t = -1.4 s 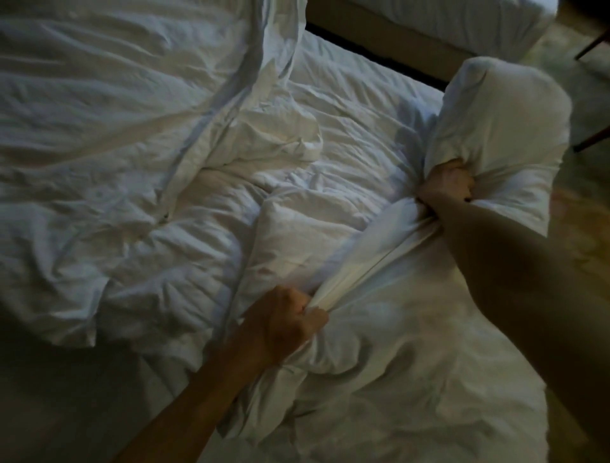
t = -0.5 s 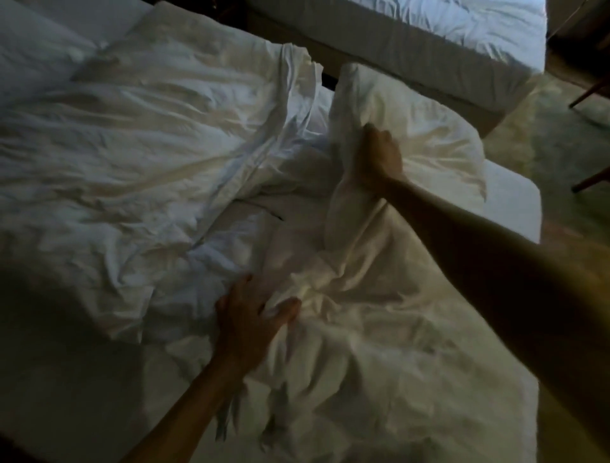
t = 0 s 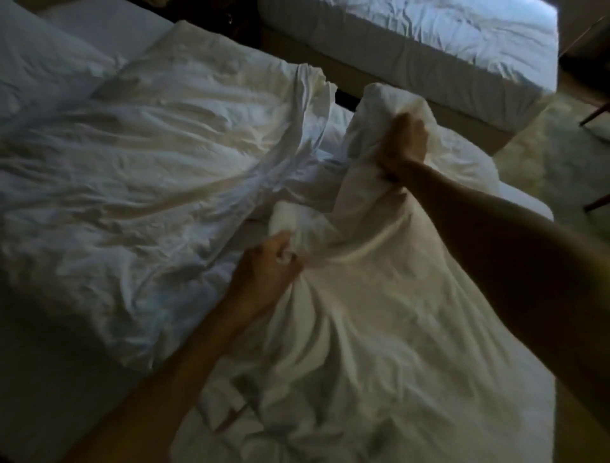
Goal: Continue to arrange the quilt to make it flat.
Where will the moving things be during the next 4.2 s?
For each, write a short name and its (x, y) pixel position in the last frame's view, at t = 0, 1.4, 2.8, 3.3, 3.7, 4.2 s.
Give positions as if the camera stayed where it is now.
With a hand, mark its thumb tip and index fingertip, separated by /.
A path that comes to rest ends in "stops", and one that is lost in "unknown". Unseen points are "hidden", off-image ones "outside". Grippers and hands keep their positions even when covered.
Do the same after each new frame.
white quilt: (281, 229) (326, 254) outside outside (70, 95) (125, 85)
left hand: (305, 254)/(292, 236) (411, 347)/(406, 307) outside outside (52, 8)/outside outside/(114, 13)
right hand: (388, 131)/(403, 120) (496, 364)/(511, 377) outside outside outside (116, 25)/(140, 7)

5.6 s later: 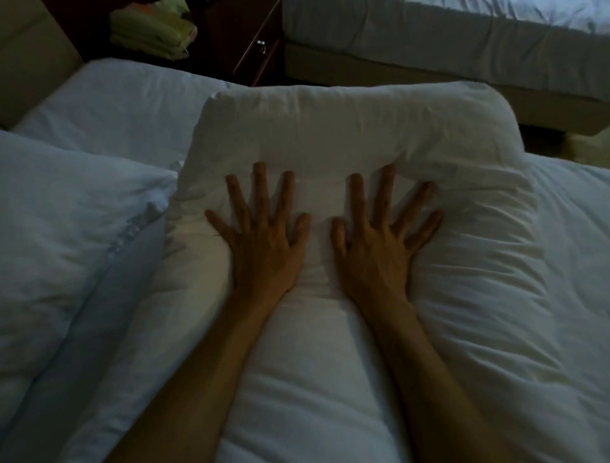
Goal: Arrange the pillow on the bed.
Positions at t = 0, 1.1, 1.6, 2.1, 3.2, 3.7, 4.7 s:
white quilt: (343, 286) (342, 441) outside hidden outside outside outside
left hand: (303, 217)/(284, 177) (178, 433)/(166, 433) unknown
right hand: (338, 223)/(360, 179) (509, 448)/(518, 451) unknown

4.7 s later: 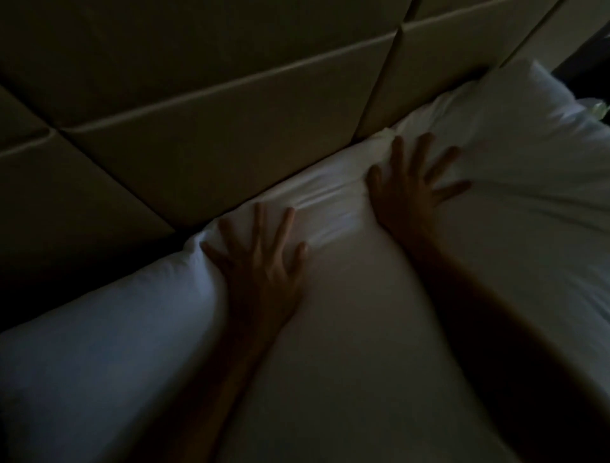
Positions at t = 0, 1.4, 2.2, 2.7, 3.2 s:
white quilt: (348, 296) (377, 362) (342, 291) (359, 298) (379, 305)
left hand: (302, 250)/(287, 210) outside outside unknown
right hand: (373, 171)/(399, 145) outside outside unknown

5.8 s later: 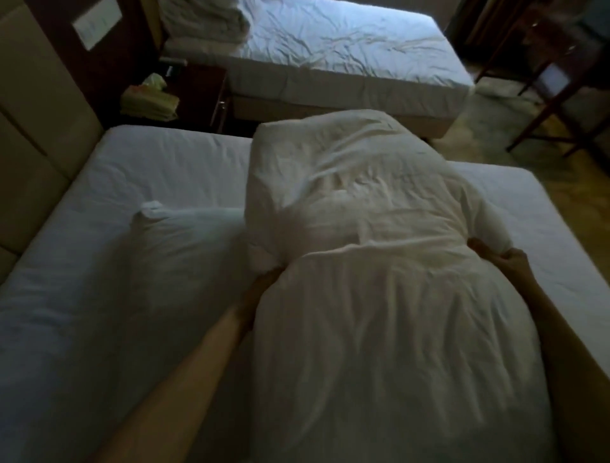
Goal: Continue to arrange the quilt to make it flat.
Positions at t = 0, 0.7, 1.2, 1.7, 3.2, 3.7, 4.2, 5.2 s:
white quilt: (386, 282) (402, 286) (402, 286) (402, 286) hidden hidden (200, 203) (204, 232)
white pillow: (186, 315) (217, 330) (203, 334) (293, 275) hidden hidden (51, 283) (58, 265)
left hand: (290, 271)/(296, 275) (189, 309)/(179, 303) (130, 322)/(124, 339) (172, 199)/(189, 232) unknown
right hand: (469, 247)/(474, 266) (278, 323)/(276, 316) (270, 292)/(264, 300) (411, 185)/(396, 208) unknown

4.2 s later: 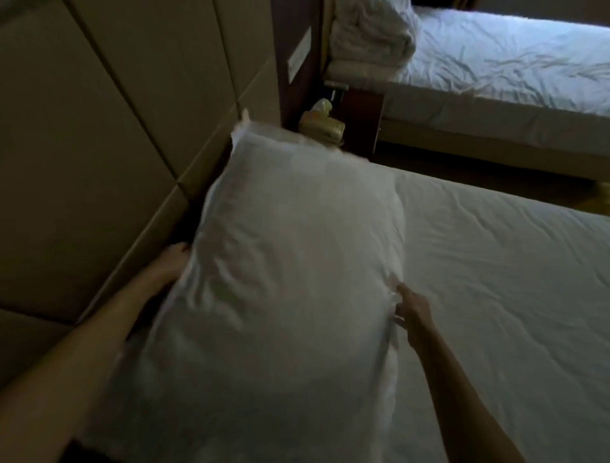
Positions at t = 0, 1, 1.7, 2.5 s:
white quilt: (393, 248) (392, 278) stops
white pillow: (276, 305) (271, 285) stops
left hand: (203, 245)/(200, 252) (281, 254)/(270, 229) (287, 246)/(279, 221) (312, 293)/(307, 281)
right hand: (396, 283)/(387, 294) (298, 262)/(312, 234) (299, 246)/(310, 218) (311, 292)/(315, 264)

